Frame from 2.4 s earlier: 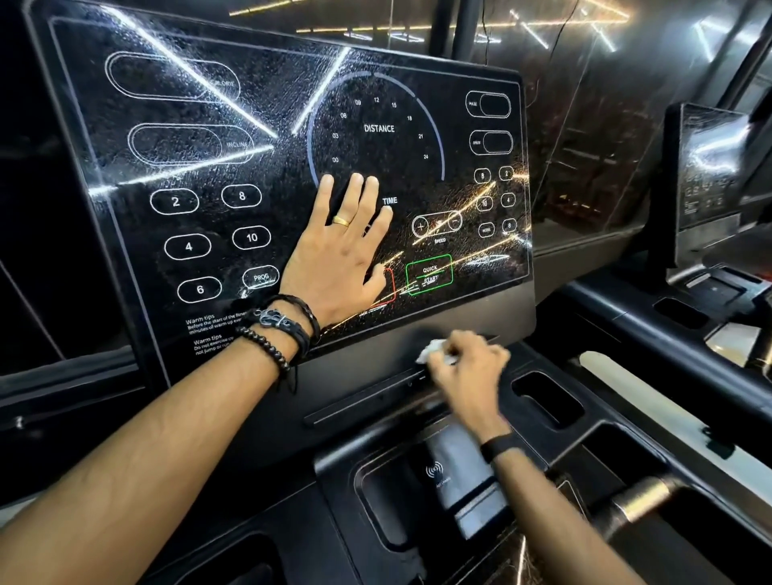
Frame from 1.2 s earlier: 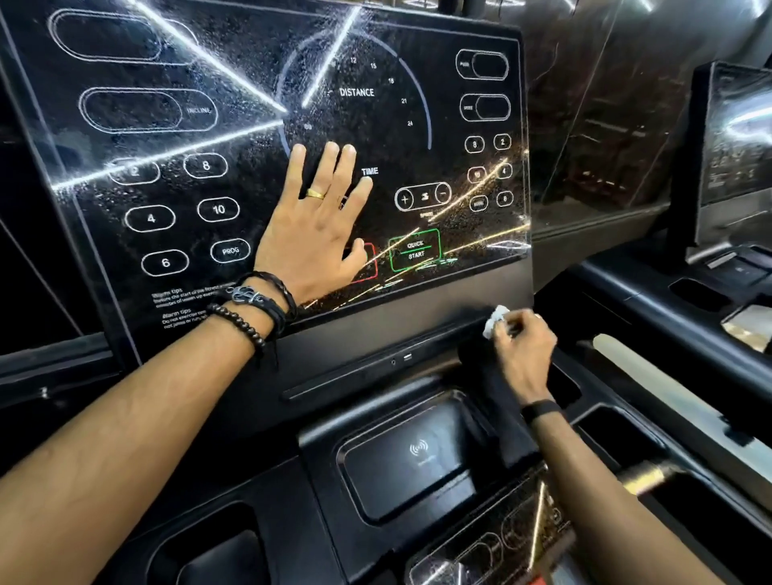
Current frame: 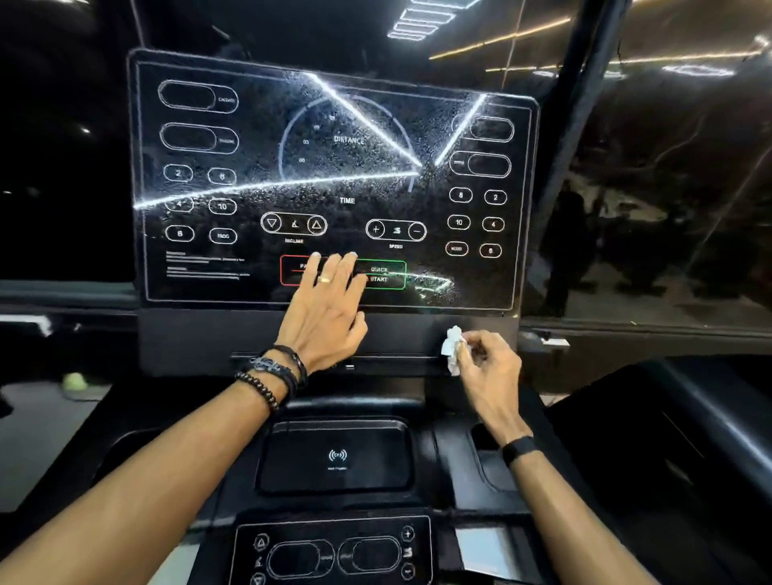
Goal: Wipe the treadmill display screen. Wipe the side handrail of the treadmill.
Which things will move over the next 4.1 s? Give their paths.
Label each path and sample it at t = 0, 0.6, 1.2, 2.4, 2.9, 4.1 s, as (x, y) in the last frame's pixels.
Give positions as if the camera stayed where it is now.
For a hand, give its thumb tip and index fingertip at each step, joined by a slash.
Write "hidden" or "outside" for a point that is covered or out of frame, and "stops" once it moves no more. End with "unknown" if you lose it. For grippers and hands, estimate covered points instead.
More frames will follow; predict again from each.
crumpled white tissue: (452, 350) (396, 312) (354, 256) (298, 189) (353, 244) outside
left hand: (355, 316)/(351, 280) (282, 289)/(273, 259) (184, 279)/(136, 227) (201, 246)/(162, 180) (220, 239)/(175, 176) outside
right hand: (462, 346)/(461, 343) (407, 308)/(404, 306) (369, 255)/(370, 249) (304, 195)/(303, 190) (370, 247)/(369, 240) outside

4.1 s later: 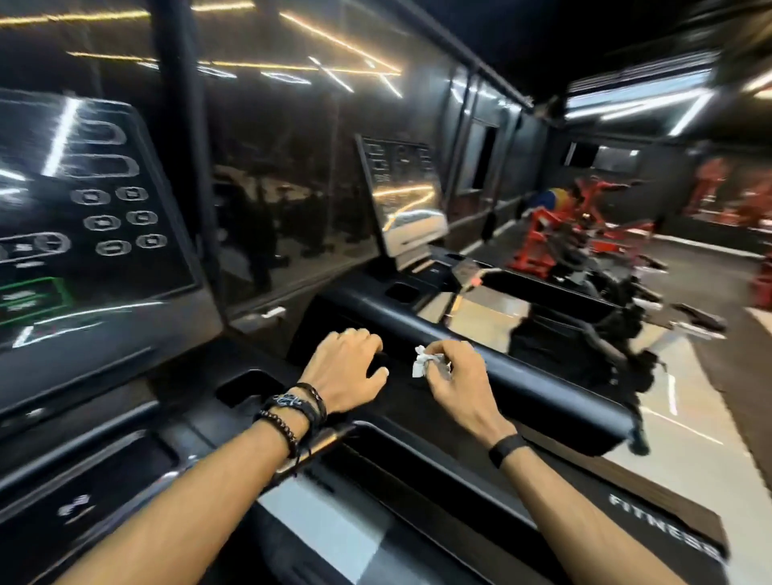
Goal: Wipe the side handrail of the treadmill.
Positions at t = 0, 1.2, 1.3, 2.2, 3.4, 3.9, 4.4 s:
crumpled white tissue: (425, 361) outside (759, 450) (675, 382) (570, 377) (609, 412) (604, 412)
left hand: (399, 372)/(389, 353) (726, 433)/(716, 410) (708, 429)/(695, 408) (625, 389)/(595, 379) (570, 391)/(561, 406) (621, 445)/(612, 447) (666, 444)/(650, 453)
right hand: (440, 365)/(435, 360) outside (767, 452)/(760, 447) (676, 382)/(670, 377) (569, 375)/(568, 377) (609, 407)/(607, 417) (609, 414)/(611, 419)

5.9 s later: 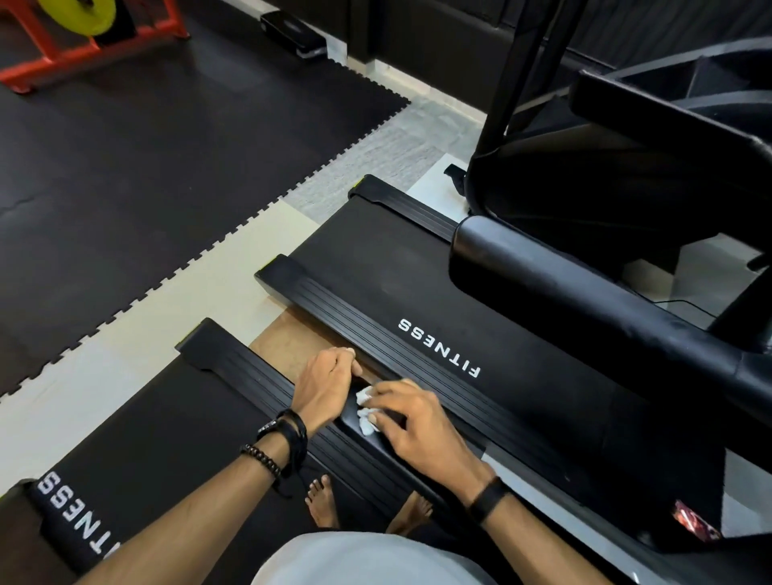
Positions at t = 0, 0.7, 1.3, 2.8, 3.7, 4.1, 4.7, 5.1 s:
crumpled white tissue: (367, 410) (393, 396) (372, 381) (440, 438) (396, 439) (354, 442) (397, 418) (430, 441)
left hand: (347, 352)/(361, 378) (349, 335)/(364, 370) (351, 331)/(364, 361) (368, 357)/(371, 368) (362, 335)/(360, 359) (316, 322)/(329, 341) (362, 332)/(357, 357) (400, 370)/(387, 378)
right hand: (374, 412)/(365, 403) (391, 391)/(382, 389) (377, 384)/(369, 380) (438, 441)/(431, 434) (401, 431)/(394, 427) (372, 436)/(361, 435) (393, 412)/(384, 410) (425, 433)/(417, 432)

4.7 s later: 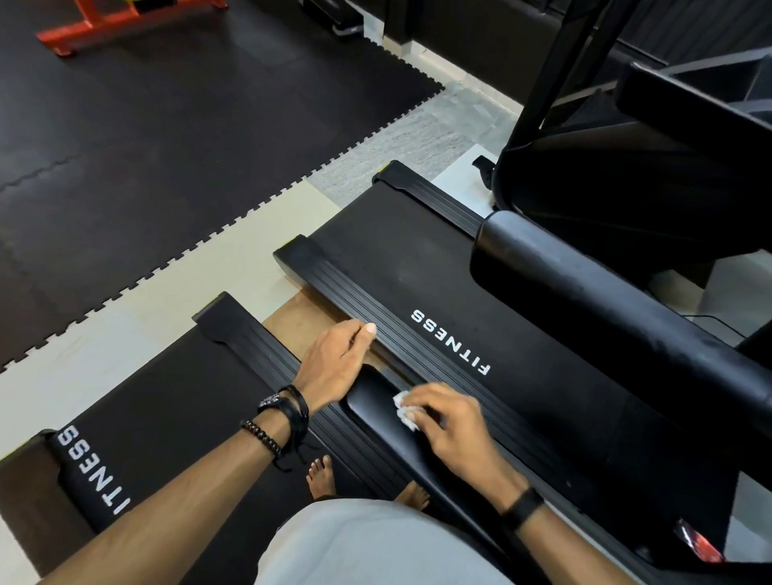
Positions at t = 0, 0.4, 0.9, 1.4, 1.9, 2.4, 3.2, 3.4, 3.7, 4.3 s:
crumpled white tissue: (405, 410) (437, 437) (430, 429) (402, 418) (375, 429) (407, 433) (423, 414) (460, 450) (429, 422) (464, 442)
left hand: (377, 321)/(369, 346) (411, 363)/(398, 369) (406, 368)/(393, 372) (407, 356)/(388, 374) (408, 344)/(380, 374) (415, 357)/(385, 375) stops
right hand: (401, 404)/(392, 401) (432, 429)/(424, 427) (432, 427)/(423, 423) (400, 423)/(391, 419) (383, 423)/(371, 421) (422, 438)/(414, 436) (430, 421)/(422, 418) (458, 444)/(452, 440) (432, 422)/(426, 417) (461, 444)/(456, 439)

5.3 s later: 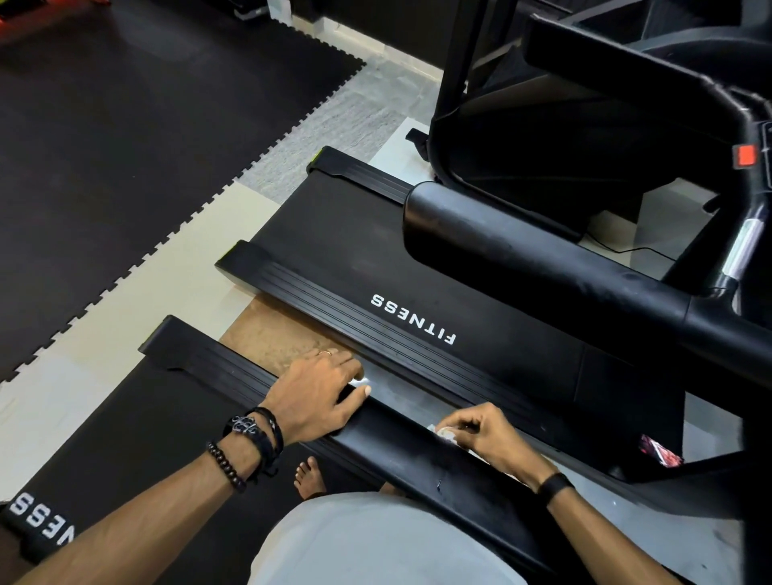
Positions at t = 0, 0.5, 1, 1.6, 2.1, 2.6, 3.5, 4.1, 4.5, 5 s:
crumpled white tissue: (445, 433) (450, 442) (432, 435) (396, 470) (415, 496) (454, 494) (463, 485) (428, 457) (435, 455) (438, 480)
left hand: (370, 380)/(354, 382) (368, 377)/(353, 384) (367, 381)/(354, 384) (380, 390)/(355, 393) (391, 404)/(373, 401) (391, 403)/(374, 399) (390, 399)/(373, 404) (393, 402)/(372, 412) (395, 409)/(376, 407) (412, 414)/(391, 414)
right hand: (440, 435)/(434, 434) (442, 436)/(433, 434) (430, 432)/(421, 431) (401, 468)/(402, 490) (429, 507)/(418, 506) (459, 499)/(444, 478) (465, 467)/(447, 465) (435, 461)/(421, 460) (437, 458)/(423, 456) (446, 470)/(432, 468)

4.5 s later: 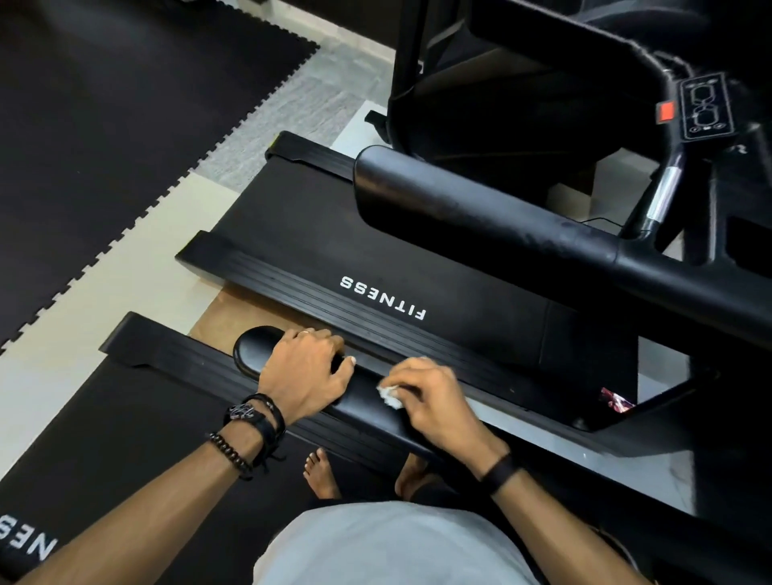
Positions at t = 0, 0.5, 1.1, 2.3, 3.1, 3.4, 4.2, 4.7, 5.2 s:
crumpled white tissue: (390, 394) (393, 416) (424, 396) (440, 399) (425, 392) (448, 403) (459, 412) (438, 410) (432, 427)
left hand: (350, 356)/(334, 361) (367, 360)/(350, 366) (376, 363)/(356, 372) (368, 354)/(351, 372) (372, 361)/(356, 374) (380, 364)/(361, 376) (399, 370)/(380, 381) (401, 372)/(381, 382) (405, 375)/(386, 383)
right hand: (392, 397)/(378, 396) (401, 406)/(388, 406) (426, 388)/(415, 388) (441, 400)/(432, 399) (427, 392)/(420, 393) (445, 400)/(434, 403) (457, 406)/(446, 405) (440, 408)/(431, 406) (439, 429)/(432, 429)

